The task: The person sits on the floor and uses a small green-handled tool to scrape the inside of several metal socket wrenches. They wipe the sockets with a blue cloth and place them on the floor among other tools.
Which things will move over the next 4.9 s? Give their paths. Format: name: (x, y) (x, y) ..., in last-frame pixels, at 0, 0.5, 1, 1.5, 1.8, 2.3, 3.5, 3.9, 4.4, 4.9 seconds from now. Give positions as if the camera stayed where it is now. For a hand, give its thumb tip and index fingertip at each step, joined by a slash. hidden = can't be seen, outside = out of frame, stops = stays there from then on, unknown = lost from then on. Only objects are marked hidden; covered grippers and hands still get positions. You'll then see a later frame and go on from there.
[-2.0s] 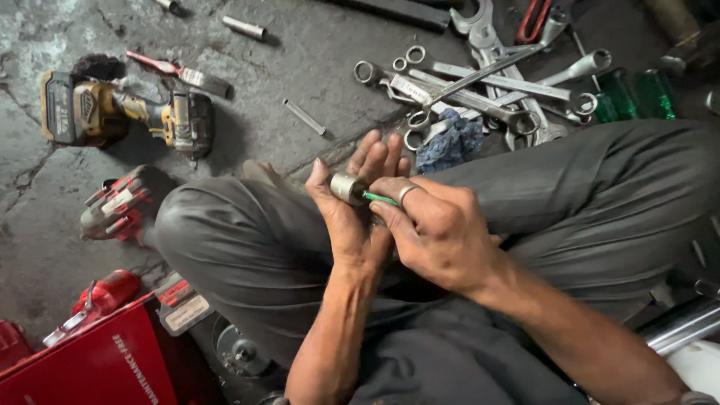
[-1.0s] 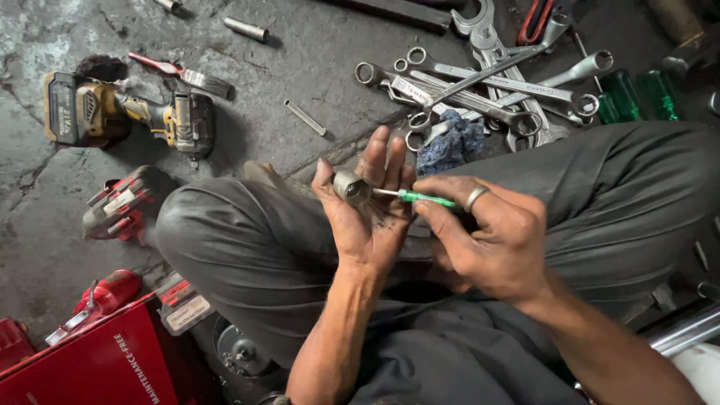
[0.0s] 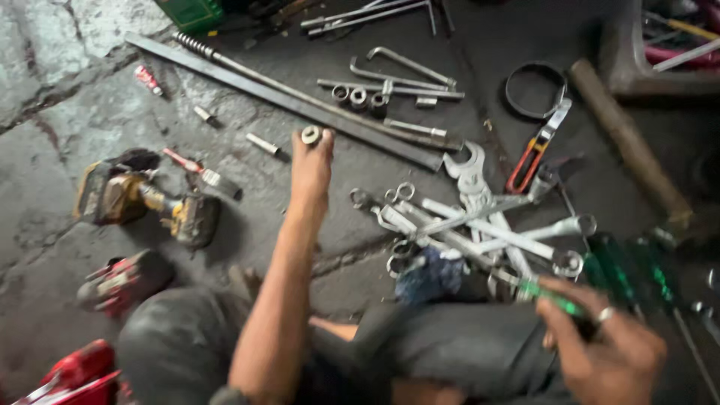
small green-handled screwdriver: (547, 297) (506, 363) (515, 330) (511, 318) (515, 308) (534, 336) (447, 366) (479, 382) (447, 361) (327, 356)
short steel socket: (311, 136) (310, 101) (320, 96) stops
steel socket extension bar: (414, 128) (414, 128) (414, 128) (421, 130) (425, 131) (359, 317) (365, 370) (365, 365) (335, 309) (342, 300)
left hand: (329, 133)/(322, 135) (321, 110)/(308, 96) (418, 133)/(427, 125) (423, 162)/(437, 135) (431, 145)/(436, 119) (386, 357)/(393, 302) (375, 385)/(386, 356) (380, 390)/(388, 347) (336, 251)/(368, 245) (261, 242)/(360, 207)
right hand: (545, 310)/(546, 293) (520, 352)/(514, 346) (519, 333)/(524, 316) (519, 324)/(522, 305) (519, 322)/(523, 299) (544, 353)/(549, 327) (494, 372)/(461, 363) (526, 376)/(494, 372) (461, 388)/(452, 355) (347, 389)/(322, 375)

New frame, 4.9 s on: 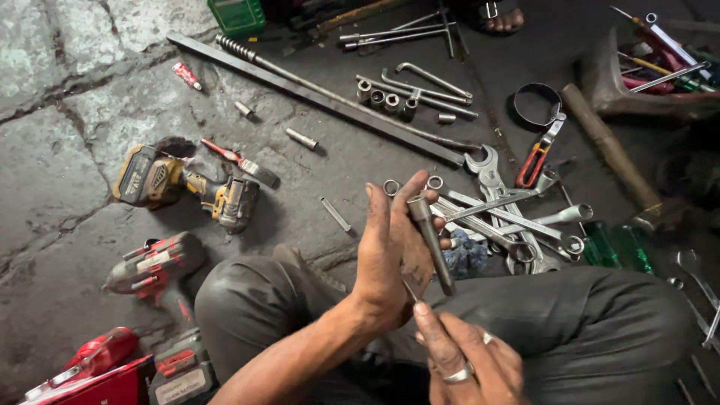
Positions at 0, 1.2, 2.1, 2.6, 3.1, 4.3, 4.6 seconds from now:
small green-handled screwdriver: (414, 297) (506, 301) (519, 301) (524, 301) (539, 313) (446, 334) (526, 325)
steel socket extension bar: (432, 244) (489, 289) (491, 304) (487, 303) (493, 301) (446, 252) (457, 243)
left hand: (364, 191)/(428, 176) (476, 300)/(529, 258) (475, 318)/(526, 274) (479, 314)/(523, 271) (489, 320)/(533, 274) (369, 199)/(428, 185) (481, 264)/(469, 181)
right hand: (428, 329)/(419, 307) (541, 347)/(519, 304) (558, 344)/(526, 300) (558, 296)/(531, 291) (582, 318)/(553, 302) (470, 337)/(447, 329) (548, 336)/(526, 317)

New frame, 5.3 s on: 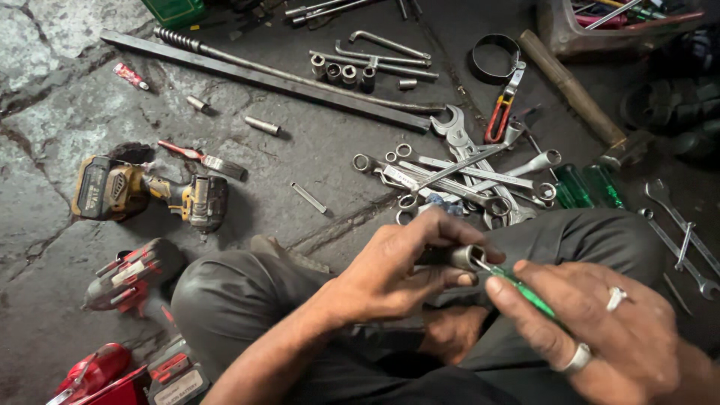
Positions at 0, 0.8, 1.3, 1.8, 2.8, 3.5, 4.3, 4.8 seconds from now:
small green-handled screwdriver: (518, 287) (494, 270) (530, 280) (494, 280) (504, 277) (496, 270) (516, 293) (521, 291)
steel socket extension bar: (452, 256) (454, 275) (452, 276) (454, 276) (447, 271) (446, 277) (448, 276) (455, 275)
left hand: (466, 279)/(474, 239) (453, 293)/(469, 262) (450, 293)/(459, 266) (455, 297)/(458, 265) (451, 292)/(454, 261) (445, 295)/(461, 267) (446, 292)/(462, 263) (460, 293)/(468, 264)
right hand: (521, 307)/(504, 278) (526, 271)/(500, 250) (573, 275)/(537, 265) (544, 304)/(530, 279) (543, 280)/(513, 265) (525, 254)/(498, 256) (540, 286)/(512, 283) (521, 314)/(482, 276)

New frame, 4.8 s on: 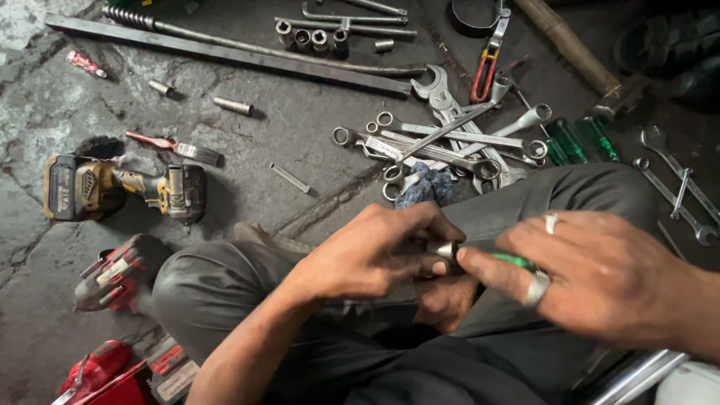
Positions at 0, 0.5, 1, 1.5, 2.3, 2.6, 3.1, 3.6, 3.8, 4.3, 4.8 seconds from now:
small green-handled screwdriver: (509, 260) (487, 246) (479, 237) (531, 249) (559, 259) (525, 263) (609, 216) (538, 267) (526, 261) (511, 245) (427, 268)
steel socket extension bar: (439, 249) (430, 244) (438, 245) (441, 246) (448, 245) (450, 251) (435, 252) (444, 242) (445, 241) (432, 238) (412, 202)
left hand: (444, 266)/(453, 236) (436, 263)/(446, 241) (435, 245)/(451, 242) (439, 251)/(455, 245) (443, 246)/(465, 248) (442, 256)/(472, 247) (450, 236)/(471, 230) (445, 247)/(467, 224) (447, 244)/(468, 221) (430, 208)/(445, 190) (311, 158)/(380, 123)
right hand: (510, 284)/(466, 247) (536, 252)/(489, 230) (565, 262)/(500, 234) (528, 274)/(487, 240) (553, 297)/(519, 251) (522, 294)/(498, 256) (560, 280)/(537, 248) (538, 297)/(527, 260) (520, 279)/(505, 250) (540, 267)/(536, 236) (448, 274)/(435, 260)

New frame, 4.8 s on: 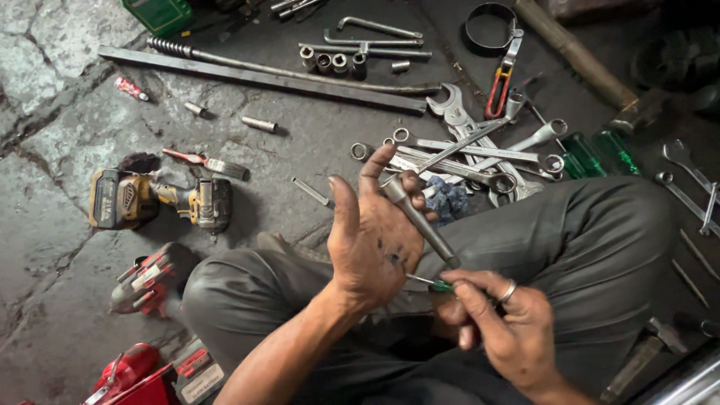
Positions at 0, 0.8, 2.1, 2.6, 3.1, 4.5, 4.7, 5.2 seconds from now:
small green-handled screwdriver: (440, 286) (434, 275) (421, 261) (423, 265) (426, 244) (472, 219) (470, 219) (463, 215)
steel socket extension bar: (421, 222) (413, 218) (407, 214) (410, 214) (405, 210) (320, 95) (321, 82) (323, 97)
left hand: (326, 181)/(391, 147) (319, 181)/(377, 158) (318, 184)/(377, 158) (324, 184)/(382, 158) (326, 185)/(384, 160) (320, 111)/(322, 93) (324, 96)/(322, 82) (325, 107)/(311, 91)
right hand: (460, 292)/(448, 278) (455, 281)/(442, 264) (445, 275)/(436, 254) (445, 271)/(432, 256) (444, 260)/(434, 241) (490, 223)/(473, 213) (488, 224)/(470, 214) (478, 220)/(464, 209)

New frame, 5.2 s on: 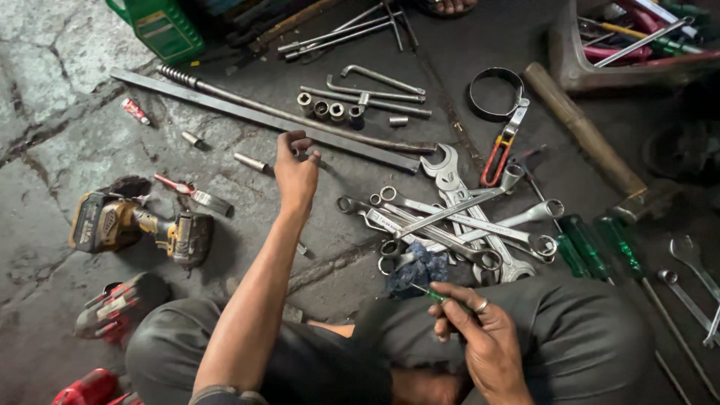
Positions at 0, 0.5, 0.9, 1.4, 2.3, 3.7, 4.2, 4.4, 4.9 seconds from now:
small green-handled screwdriver: (435, 296) (437, 296) (440, 298) (442, 303) (486, 390) hidden hidden hidden (447, 351)
steel socket extension bar: (302, 155) (309, 161) (338, 131) (330, 123) stops
T-handle socket wrench: (353, 20) (353, 20) (353, 20) (353, 20) (353, 20) (353, 20) outside outside (244, 353)
left hand: (313, 155)/(301, 138) (315, 159)/(305, 160) (333, 127)/(328, 123) (331, 150)/(324, 147) (350, 187)/(352, 185) (318, 27)/(315, 25) (324, 8)/outside (292, 12)/outside (307, 329)/(304, 319)
right hand: (450, 306)/(437, 289) (448, 306)/(437, 289) (452, 306)/(441, 291) (451, 319)/(443, 298) (463, 393)/(462, 380) unknown

